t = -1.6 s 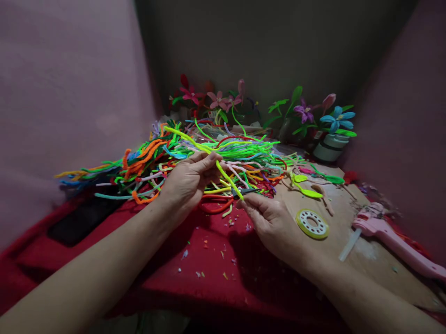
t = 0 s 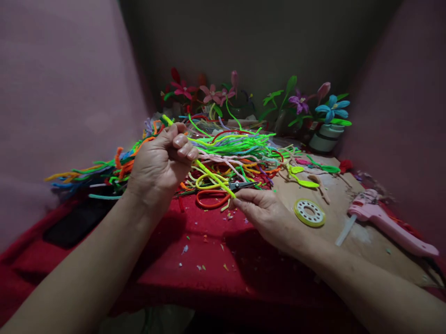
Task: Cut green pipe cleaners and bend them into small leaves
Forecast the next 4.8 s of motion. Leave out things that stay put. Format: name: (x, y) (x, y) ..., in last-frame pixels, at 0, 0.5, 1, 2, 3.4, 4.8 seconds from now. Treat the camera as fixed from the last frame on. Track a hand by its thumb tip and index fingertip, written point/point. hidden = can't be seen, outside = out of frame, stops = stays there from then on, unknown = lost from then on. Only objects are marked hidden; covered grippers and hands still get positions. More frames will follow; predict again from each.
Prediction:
neon yellow-green pipe cleaner: (197, 163) (229, 149) (211, 150) (197, 148) (195, 164) (188, 162)
left hand: (178, 128)/(175, 125) (237, 166)/(235, 174) (233, 165)/(232, 170) (223, 152)/(222, 161) (186, 130)/(192, 136) (164, 123)/(171, 123)
right hand: (236, 201)/(231, 212) (245, 185)/(238, 196) (244, 188)/(238, 194) (257, 170)/(250, 167) (230, 203)/(228, 215) (236, 196)/(235, 206)

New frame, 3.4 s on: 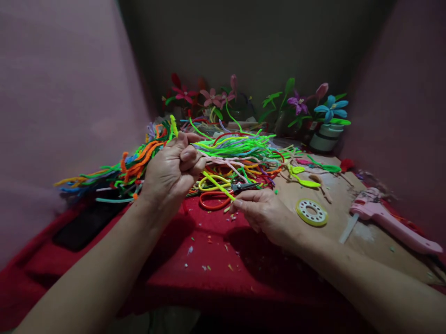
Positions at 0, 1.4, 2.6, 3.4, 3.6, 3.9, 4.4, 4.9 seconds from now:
neon yellow-green pipe cleaner: (199, 167) (192, 165) (237, 183) (236, 179) (225, 165) (250, 171) (244, 176) (246, 178)
left hand: (190, 134)/(195, 140) (168, 128)/(175, 129) (233, 187)/(236, 192) (229, 184)/(231, 189) (220, 173)/(222, 172) (244, 177)/(251, 172) (240, 180)/(242, 177) (238, 182)/(240, 183)
right hand: (233, 204)/(232, 215) (240, 197)/(239, 207) (275, 153)/(268, 153) (286, 147)/(274, 150) (278, 151)/(266, 155) (265, 162)/(252, 168) (253, 180)/(251, 186) (255, 176)/(255, 177)

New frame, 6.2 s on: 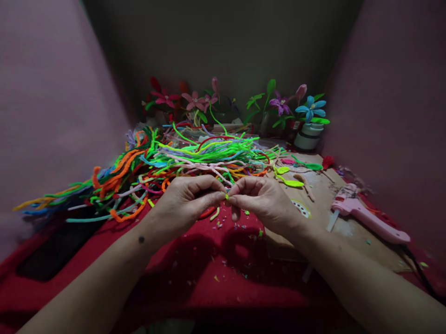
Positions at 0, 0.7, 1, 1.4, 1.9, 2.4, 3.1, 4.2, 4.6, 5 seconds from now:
neon yellow-green pipe cleaner: (226, 197) (228, 200) (228, 208) (226, 202) (229, 199) (224, 198) (227, 193) (256, 204) (298, 243) (282, 259)
scissors with red and yellow handles: (208, 212) (208, 212) (208, 212) (208, 212) (208, 212) (208, 212) (208, 212) (208, 212) (208, 212) (208, 199)
left hand: (227, 197)/(228, 203) (227, 200)/(225, 208) (224, 208)/(221, 217) (227, 203)/(221, 212) (231, 204)/(222, 215) (224, 199)/(218, 210) (227, 196)/(221, 209) (244, 237)/(225, 261) (200, 203)/(202, 206) (197, 196)/(195, 199)
right hand: (225, 202)/(231, 201) (224, 207)/(231, 205) (225, 214)/(234, 211) (225, 204)/(236, 206) (239, 192)/(244, 199) (230, 201)/(222, 201) (232, 192)/(233, 195) (288, 148)/(297, 143) (270, 158)/(273, 158) (241, 190)/(237, 191)

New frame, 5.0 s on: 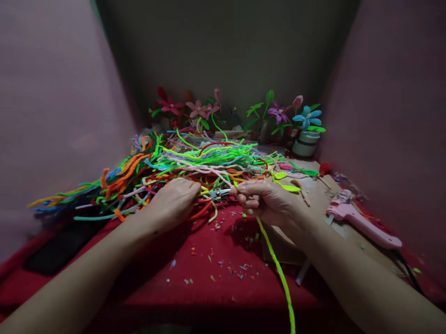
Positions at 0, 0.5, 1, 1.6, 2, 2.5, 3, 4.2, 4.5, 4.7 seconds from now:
neon yellow-green pipe cleaner: (275, 258) (272, 256) (270, 256) (270, 257) (269, 257) (270, 253) (257, 213) (243, 169) (229, 182) (227, 187)
scissors with red and yellow handles: (207, 200) hidden hidden (207, 209) (207, 212) (208, 205) (214, 211) stops
right hand: (238, 192)/(234, 194) (237, 191)/(235, 193) (235, 202)/(235, 202) (236, 205)/(235, 204) (233, 204)/(240, 206) (254, 168)/(249, 168) (265, 165)/(272, 163) (239, 180)/(243, 193) (230, 195)/(245, 210) (228, 205)/(241, 215)

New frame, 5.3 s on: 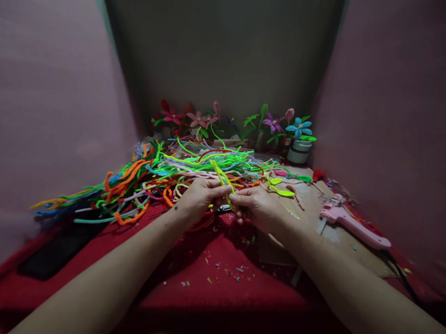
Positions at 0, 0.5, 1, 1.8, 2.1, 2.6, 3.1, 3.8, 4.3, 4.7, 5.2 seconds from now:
neon yellow-green pipe cleaner: (223, 179) (224, 178) (219, 178) (216, 174) (211, 173) (217, 178) (221, 186) (225, 185) (235, 189) (235, 192) (225, 198)
left hand: (234, 190)/(229, 200) (236, 191)/(229, 200) (231, 183)/(227, 185) (228, 178)/(225, 183) (232, 186)/(226, 197) (231, 184)/(224, 194) (231, 184)/(222, 193) (232, 187)/(229, 195) (230, 190)/(233, 194) (228, 198)/(225, 204) (230, 195)/(221, 199)
right hand: (228, 198)/(236, 208) (226, 206)/(234, 211) (228, 205)/(224, 205) (230, 196)/(228, 192) (228, 196)/(231, 195) (227, 199)/(230, 202) (227, 201)/(231, 199) (228, 197)/(230, 202) (234, 199)/(238, 204) (233, 206)/(237, 212) (239, 197)/(234, 204)

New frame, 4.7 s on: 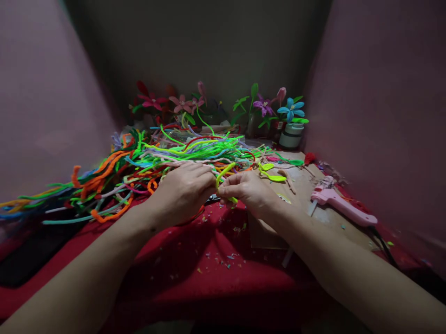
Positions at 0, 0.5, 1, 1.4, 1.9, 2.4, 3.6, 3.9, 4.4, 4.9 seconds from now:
neon yellow-green pipe cleaner: (222, 180) (210, 187) (217, 164) (217, 159) (222, 171) (216, 186) (218, 190) (219, 191) (219, 192) (218, 195)
left hand: (215, 187)/(212, 193) (215, 183)/(206, 189) (218, 183)/(217, 189) (216, 175)/(213, 185) (214, 179)/(214, 186) (213, 181)/(208, 192) (219, 180)/(213, 183) (217, 177)/(211, 183) (217, 175)/(215, 181) (215, 177)/(216, 185)
right hand: (221, 195)/(225, 200) (224, 185)/(220, 193) (220, 187)/(220, 194) (214, 182)/(217, 189) (219, 184)/(222, 192) (219, 182)/(213, 179) (212, 185)/(215, 196) (209, 189)/(214, 200) (210, 192)/(211, 202) (209, 193)/(212, 205)

